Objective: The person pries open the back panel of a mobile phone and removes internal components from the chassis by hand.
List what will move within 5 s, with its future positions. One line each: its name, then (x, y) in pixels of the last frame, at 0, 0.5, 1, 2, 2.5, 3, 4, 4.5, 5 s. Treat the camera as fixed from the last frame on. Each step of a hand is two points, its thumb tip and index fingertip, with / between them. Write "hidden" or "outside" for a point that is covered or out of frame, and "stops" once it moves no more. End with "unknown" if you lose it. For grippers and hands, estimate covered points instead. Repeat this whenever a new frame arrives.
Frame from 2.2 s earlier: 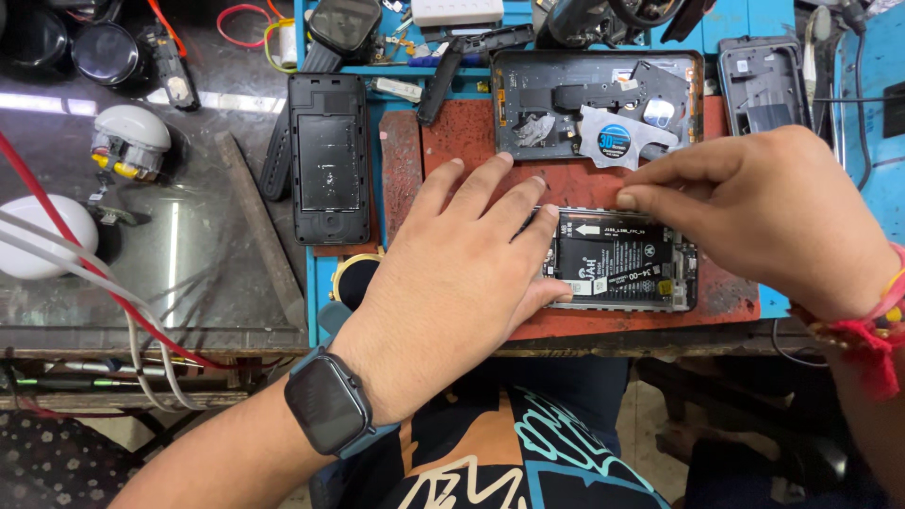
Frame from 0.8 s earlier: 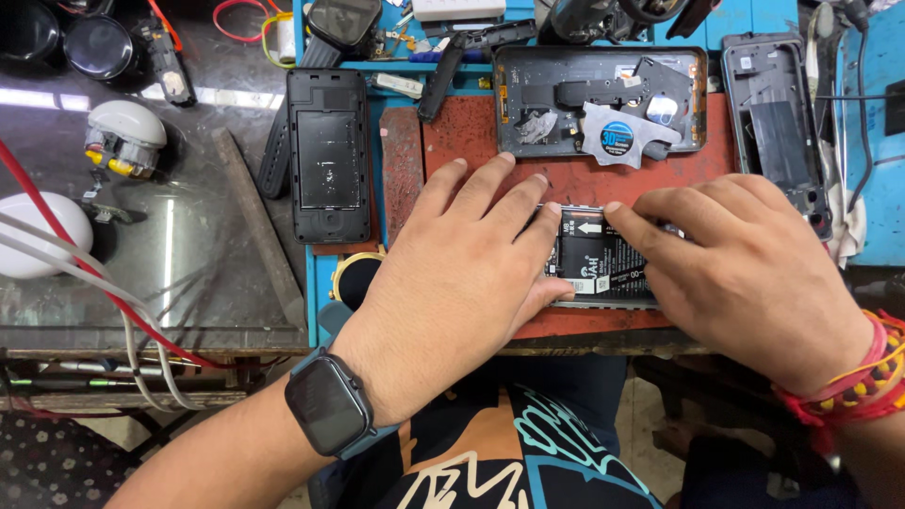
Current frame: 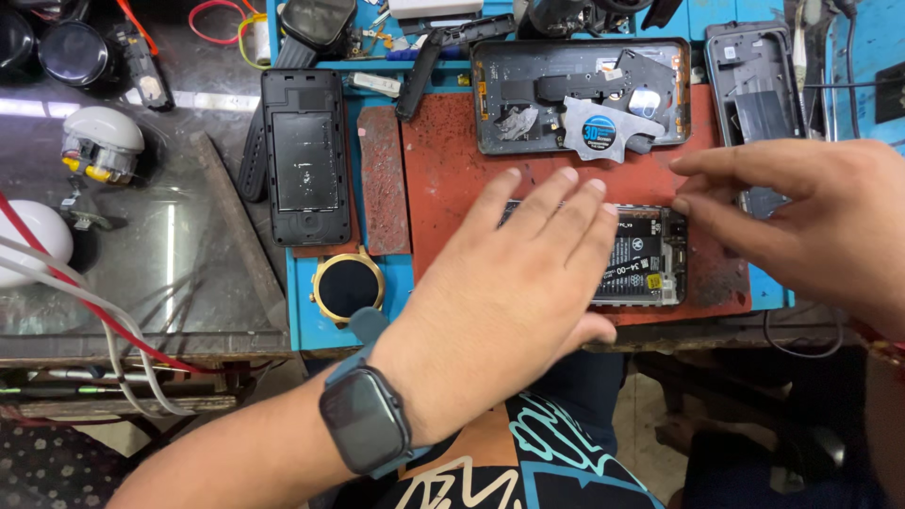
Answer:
opened phone with exposed battery and circuit board: (588, 253) (584, 255) (585, 254) (585, 255) (572, 260) (563, 259) (569, 261) (583, 277) (587, 281)
left hand: (604, 338)/(601, 207) (592, 353)/(600, 219) (594, 352)/(601, 221) (597, 351)/(603, 219) (531, 395)/(498, 247) (510, 384)/(458, 244) (514, 382)/(510, 276) (523, 374)/(523, 283) (525, 381)/(531, 283)
right hand: (685, 203)/(680, 159) (678, 229)/(656, 207) (702, 244)/(671, 208) (672, 199)/(679, 182) (641, 256)/(645, 214) (568, 325)/(568, 207) (598, 325)/(596, 216) (600, 340)/(603, 227) (597, 349)/(594, 209)

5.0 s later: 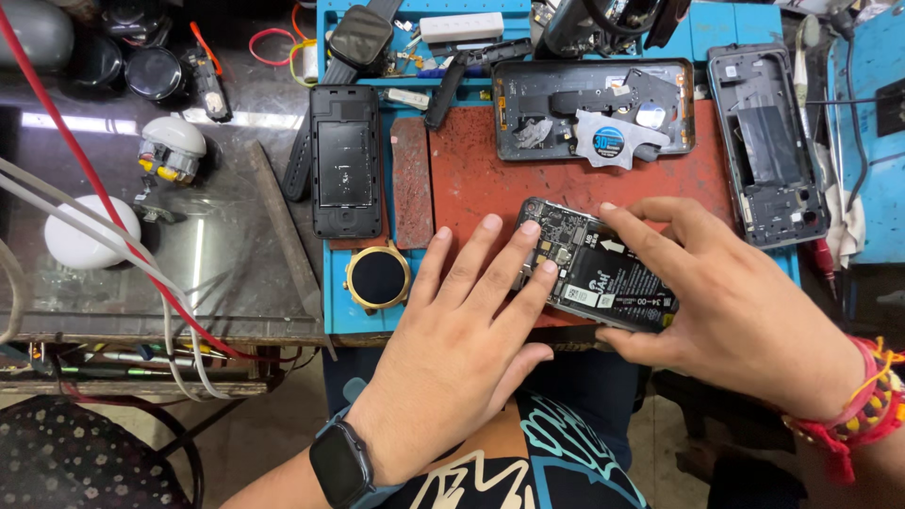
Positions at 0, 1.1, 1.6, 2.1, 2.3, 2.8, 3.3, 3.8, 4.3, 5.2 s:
opened phone with exposed battery and circuit board: (601, 269) (536, 299) (534, 278) (528, 281) (530, 278) (527, 277) (525, 275) (525, 277) stops
flat metal pry tool with blue sticker: (611, 140) (611, 140) (596, 136) (629, 109) (642, 98) (642, 105) stops
dark plastic motherboard cover: (652, 103) (652, 103) (652, 103) (632, 116) (620, 151) stops
tiny black front camera module: hidden hidden hidden hidden hidden hidden hidden (632, 281) (626, 309) (618, 313)
left hand: (543, 360)/(549, 267) (581, 248)/(583, 218) (588, 259)/(593, 239) (581, 282)/(593, 242) (600, 338)/(589, 254) (584, 342)/(583, 262) (580, 342)/(583, 264) (583, 340)/(583, 263) stops
right hand: (611, 335)/(607, 204) (642, 197)/(670, 120) (617, 177)/(621, 146) (682, 116)/(683, 94) (615, 159)/(617, 130) (586, 160)/(590, 148) (658, 315)/(655, 301) (658, 321)/(643, 291) (639, 332)/(633, 301) (626, 323)/(620, 303)

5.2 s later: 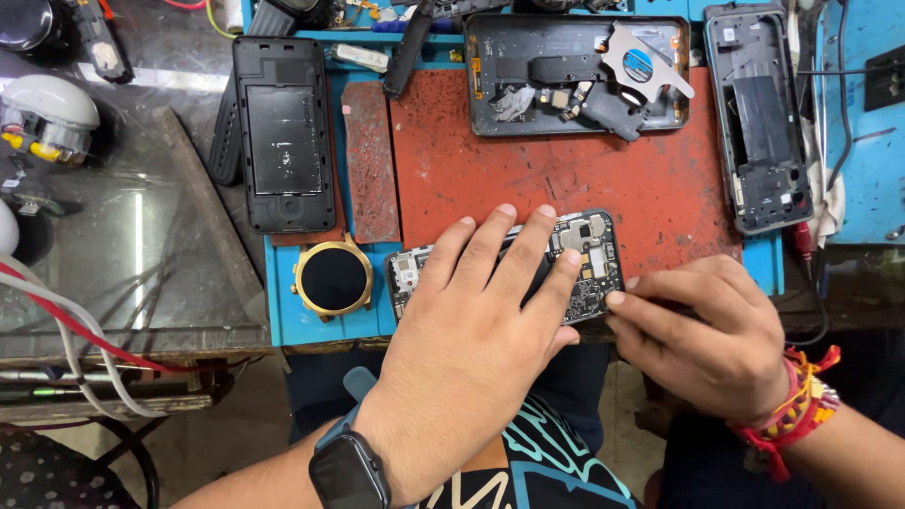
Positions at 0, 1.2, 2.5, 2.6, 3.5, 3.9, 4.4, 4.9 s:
tiny black front camera module: (611, 305) (615, 302) (626, 294) (627, 293) (629, 295) (628, 300) (628, 298) (618, 303)
left hand: (572, 345)/(572, 254) (568, 344)/(565, 246) (577, 336)/(561, 242) (575, 336)/(563, 242) (552, 320)/(562, 240) (558, 323)/(563, 240) (565, 324)/(560, 240) (548, 320)/(560, 244)
right hand: (618, 314)/(615, 296) (623, 316)/(621, 292) (641, 307)/(638, 285) (641, 304)/(638, 284) (641, 299)/(640, 283) (636, 310)/(641, 294) (632, 305)/(633, 297) (627, 306)/(625, 295)

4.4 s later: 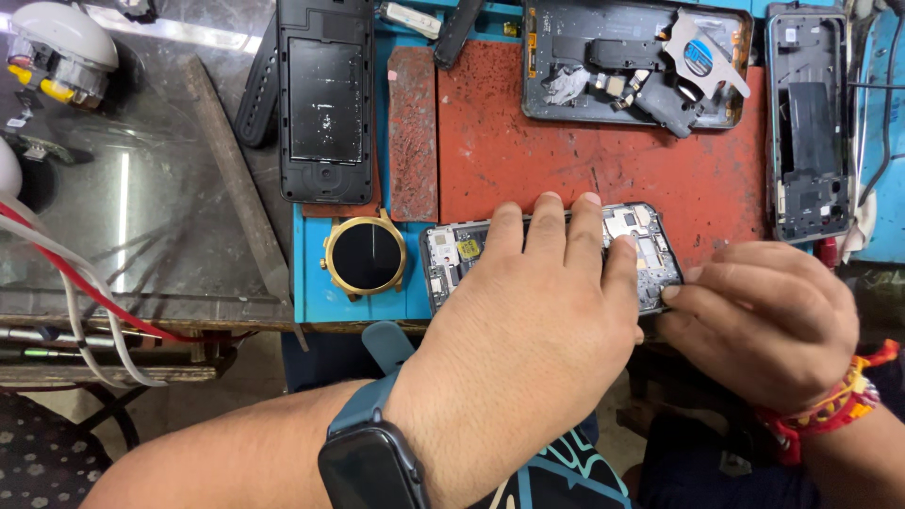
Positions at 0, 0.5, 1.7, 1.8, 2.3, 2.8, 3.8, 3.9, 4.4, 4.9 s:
small camera module with flex connector: (632, 88) (632, 88) (632, 88) hidden hidden hidden (681, 146) (680, 175) (675, 192) (645, 93)
left hand: (612, 322)/(613, 233) (594, 316)/(613, 236) (593, 337)/(625, 244) (590, 334)/(639, 236) (561, 322)/(612, 255) (561, 322)/(607, 256) (562, 328)/(606, 257) (561, 327)/(604, 257) (558, 323)/(606, 253) (559, 333)/(603, 255)
right hand: (666, 305)/(673, 297) (661, 306)/(665, 294) (638, 76)/(648, 43) (649, 78)/(660, 44) (661, 112)/(670, 64) (643, 74)/(648, 58) (700, 154)/(719, 141) (697, 194)/(723, 179) (681, 210)/(730, 183) (659, 116)/(682, 72)

